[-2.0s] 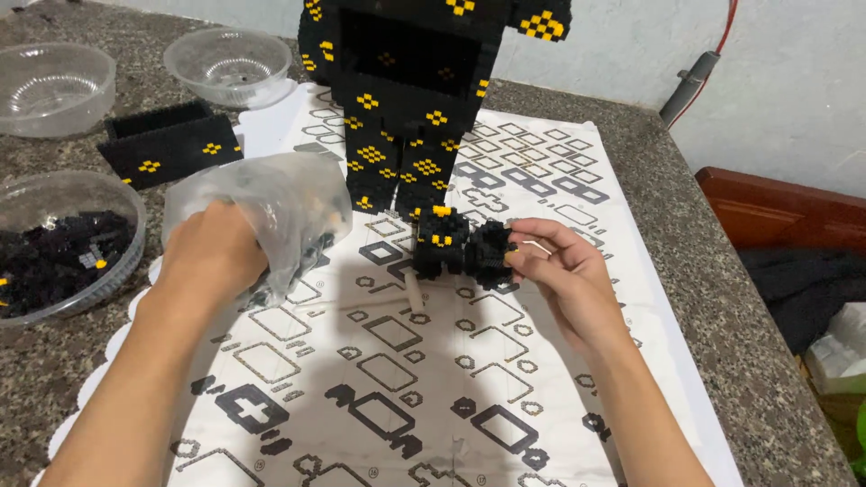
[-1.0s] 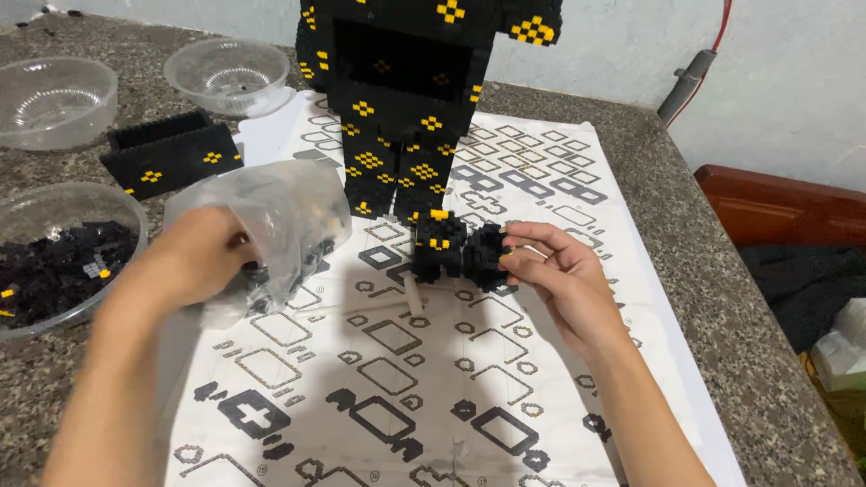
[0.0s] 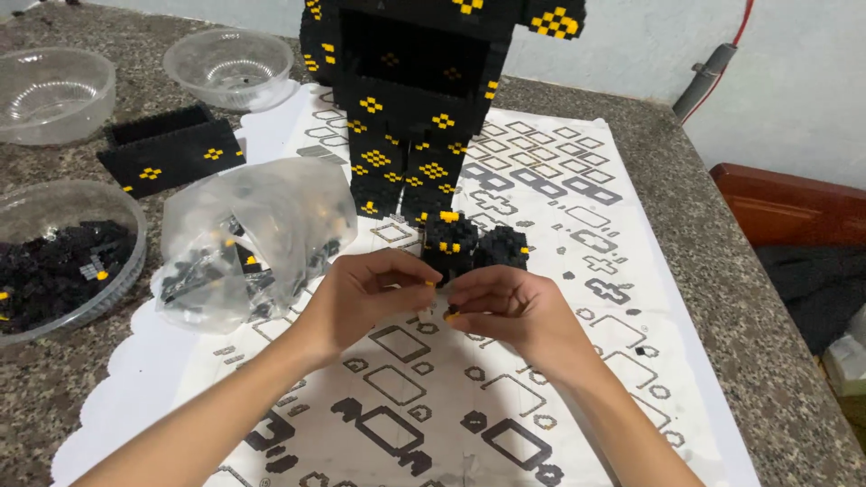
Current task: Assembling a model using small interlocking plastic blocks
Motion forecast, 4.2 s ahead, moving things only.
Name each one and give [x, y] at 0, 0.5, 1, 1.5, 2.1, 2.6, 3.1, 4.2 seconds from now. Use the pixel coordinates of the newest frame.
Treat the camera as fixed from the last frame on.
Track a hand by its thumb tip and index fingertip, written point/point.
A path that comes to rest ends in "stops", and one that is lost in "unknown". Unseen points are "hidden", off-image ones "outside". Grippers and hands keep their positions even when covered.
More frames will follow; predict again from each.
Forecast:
tiny black and yellow block stack: [451, 311] [432, 346] [442, 323] [441, 317] [440, 314] [439, 319] stops
left hand: [430, 297]/[433, 278] [423, 300]/[428, 299] [439, 320]/[446, 312] [437, 321]/[442, 311] [430, 315]/[436, 305] stops
right hand: [456, 328]/[452, 288] [434, 358]/[428, 342] [445, 337]/[454, 302] [444, 329]/[455, 302] [450, 324]/[455, 289] [449, 327]/[451, 285] [445, 333]/[448, 269] [448, 332]/[447, 275]

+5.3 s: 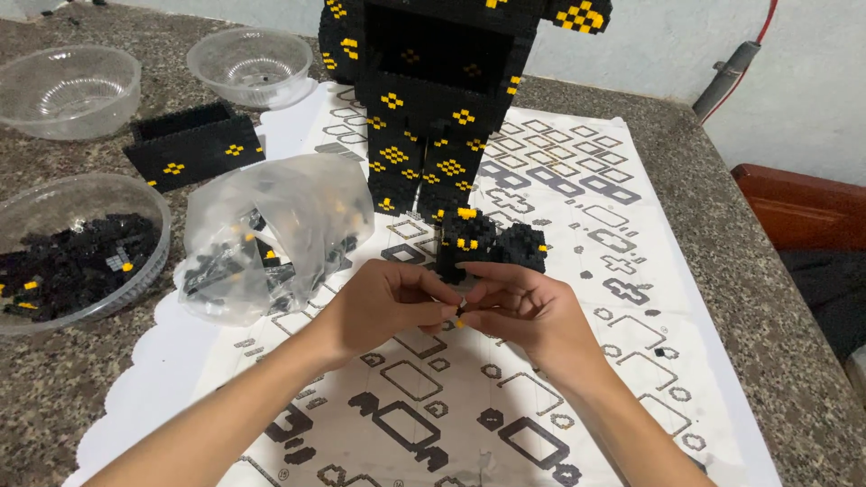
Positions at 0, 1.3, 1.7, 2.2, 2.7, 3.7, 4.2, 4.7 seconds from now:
small wooden mallet: hidden hidden [424, 296] [462, 281] [462, 302] [466, 322] [463, 286] [462, 320]
tiny black and yellow block stack: [459, 318] [456, 328] [459, 326] [454, 326] [454, 327] [459, 335] stops
left hand: [450, 313]/[459, 302] [451, 320]/[449, 316] [423, 310]/[420, 289] [444, 284]/[457, 278] [443, 302]/[460, 310] [449, 319]/[467, 311] [449, 290]/[467, 278] [450, 324]/[462, 318]
right hand: [465, 326]/[468, 269] [456, 345]/[453, 284] [460, 339]/[458, 282] [444, 339]/[451, 287] [457, 338]/[462, 287] [455, 353]/[456, 286] [450, 353]/[454, 287] [462, 349]/[454, 286]

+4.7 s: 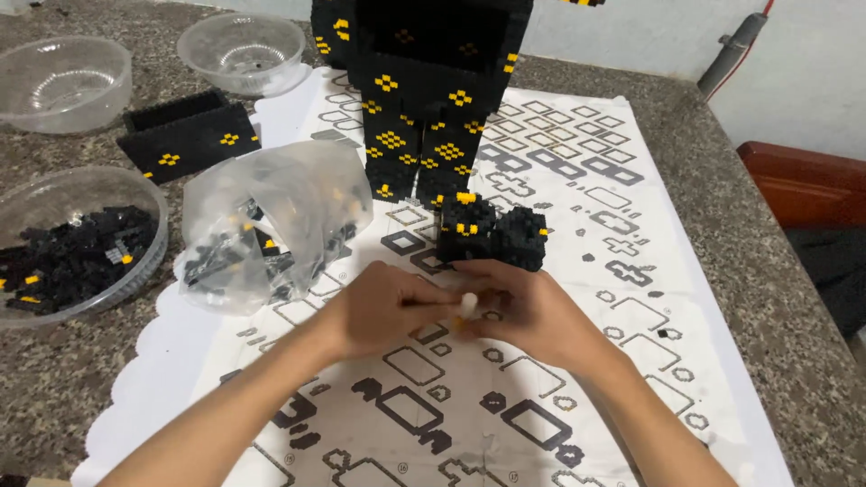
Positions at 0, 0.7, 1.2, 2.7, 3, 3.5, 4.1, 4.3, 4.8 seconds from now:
small wooden mallet: [463, 306] [469, 289] [466, 300] [428, 299] stops
tiny black and yellow block stack: [459, 322] [462, 319] [465, 323] hidden [441, 304] [479, 278] [489, 268] [490, 268] [492, 261]
left hand: [451, 310]/[463, 304] [465, 290]/[473, 282] [450, 304]/[463, 298] [421, 296]/[423, 290] [237, 240]/[255, 240] [331, 228]/[324, 226] [321, 233]/[326, 225] [297, 231]/[305, 222] [307, 228]/[324, 216]
right hand: [463, 335]/[455, 272] [466, 333]/[455, 271] [461, 338]/[456, 272] [392, 404]/[382, 397] [454, 317]/[442, 295] [479, 288]/[479, 258] [490, 284]/[489, 247] [491, 282]/[489, 245] [504, 274]/[495, 242]

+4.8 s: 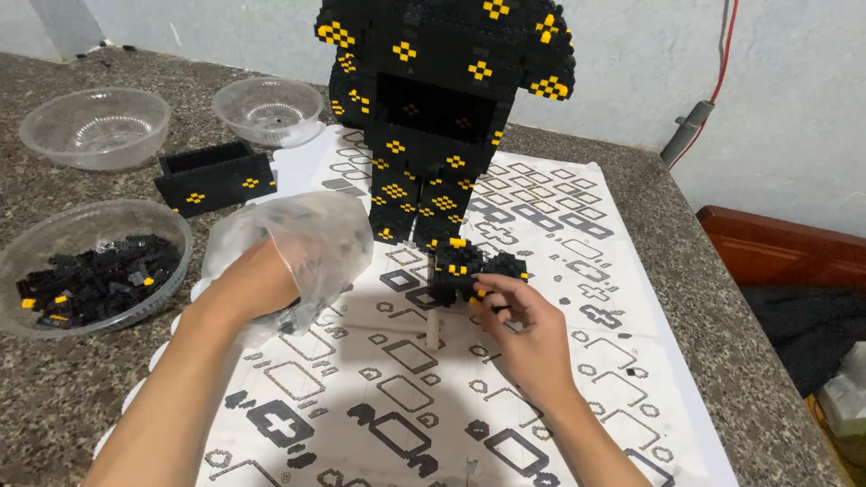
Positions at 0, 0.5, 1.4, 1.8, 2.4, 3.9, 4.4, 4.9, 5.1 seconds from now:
tiny black and yellow block stack: [476, 296] [482, 293] [498, 285] [478, 295] [475, 303] [470, 313] [469, 317] stops
left hand: [313, 263]/[330, 253] [316, 261]/[340, 250] [271, 296]/[275, 303] [412, 303]/[427, 286] [473, 291]/[478, 279] [467, 303]/[473, 293] stops
right hand: [486, 308]/[479, 280] [481, 311]/[488, 277] [494, 299]/[502, 266] [478, 309]/[478, 282] [476, 315]/[475, 292] [475, 320]/[477, 288] stops

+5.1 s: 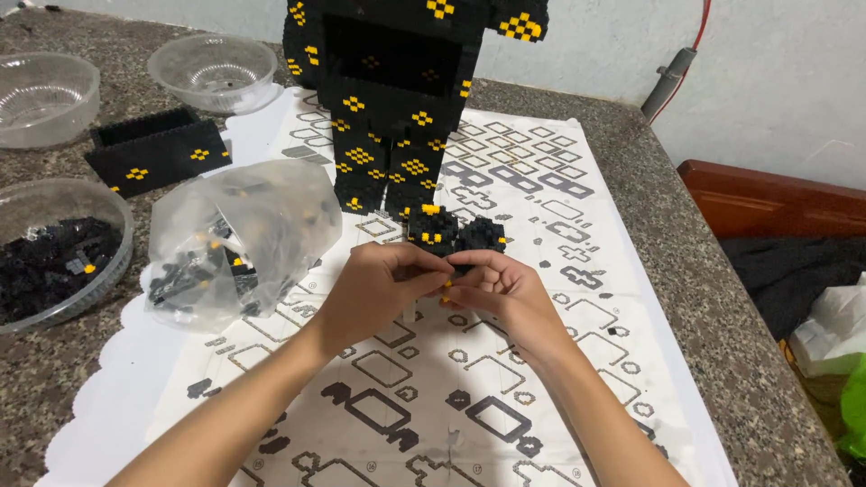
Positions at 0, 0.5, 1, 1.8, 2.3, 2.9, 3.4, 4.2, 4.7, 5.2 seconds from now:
small wooden mallet: [406, 314] hidden hidden [405, 300] [444, 289] [446, 296] [436, 305] [436, 303] [445, 296] [433, 297]
tiny black and yellow block stack: [447, 292] [444, 298] [443, 305] [439, 312] [437, 312] [434, 317] stops
left hand: [442, 279]/[448, 269] [440, 286]/[448, 270] [441, 291]/[431, 281] [409, 313]/[403, 295] [438, 286]/[439, 293] [443, 299]/[440, 311] [430, 308]/[430, 316] [431, 309]/[434, 313] [441, 303]/[449, 298] [434, 301]/[435, 294]
right hand: [450, 295]/[448, 261] [443, 306]/[443, 265] [451, 324]/[440, 264] [440, 331]/[433, 270] [438, 327]/[439, 282] [438, 327]/[435, 267] [450, 329]/[441, 268] [451, 329]/[440, 270] [449, 326]/[440, 265] [443, 333]/[438, 269]

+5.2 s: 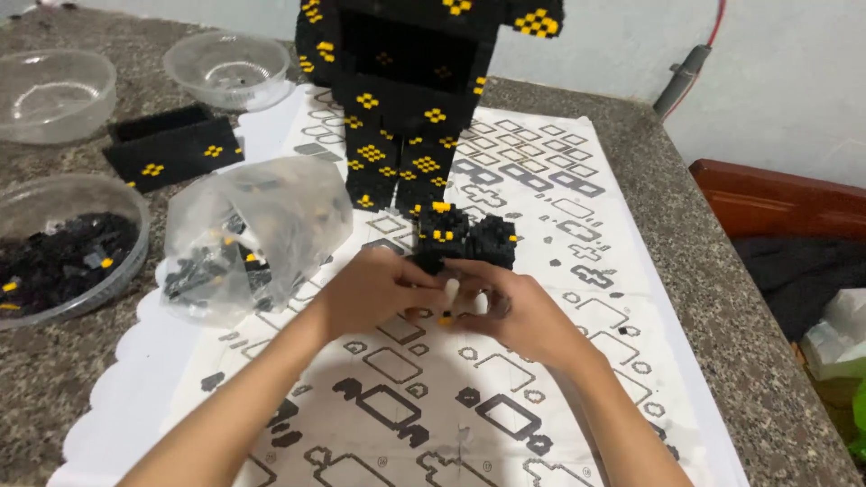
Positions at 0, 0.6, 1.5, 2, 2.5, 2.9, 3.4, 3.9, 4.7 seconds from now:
small wooden mallet: [445, 294] [449, 300] [436, 297] [423, 297] [411, 296] [401, 296] stops
tiny black and yellow block stack: [445, 317] [450, 319] [451, 301] [455, 292] [458, 292] [461, 289] [469, 279] stops
left hand: [446, 298]/[446, 291] [448, 301]/[452, 299] [436, 295]/[440, 286] [440, 298]/[442, 300] [442, 300]/[442, 302] [365, 243]/[372, 252] [229, 251]/[266, 256] [271, 265]/[281, 266] [275, 249]/[287, 259]
right hand: [455, 330]/[450, 266] [456, 329]/[448, 266] [458, 313]/[456, 249] [469, 301]/[465, 250] [468, 300]/[466, 275] [467, 292]/[463, 271] [475, 273]/[466, 253] [477, 270]/[469, 251] [482, 280]/[476, 255]

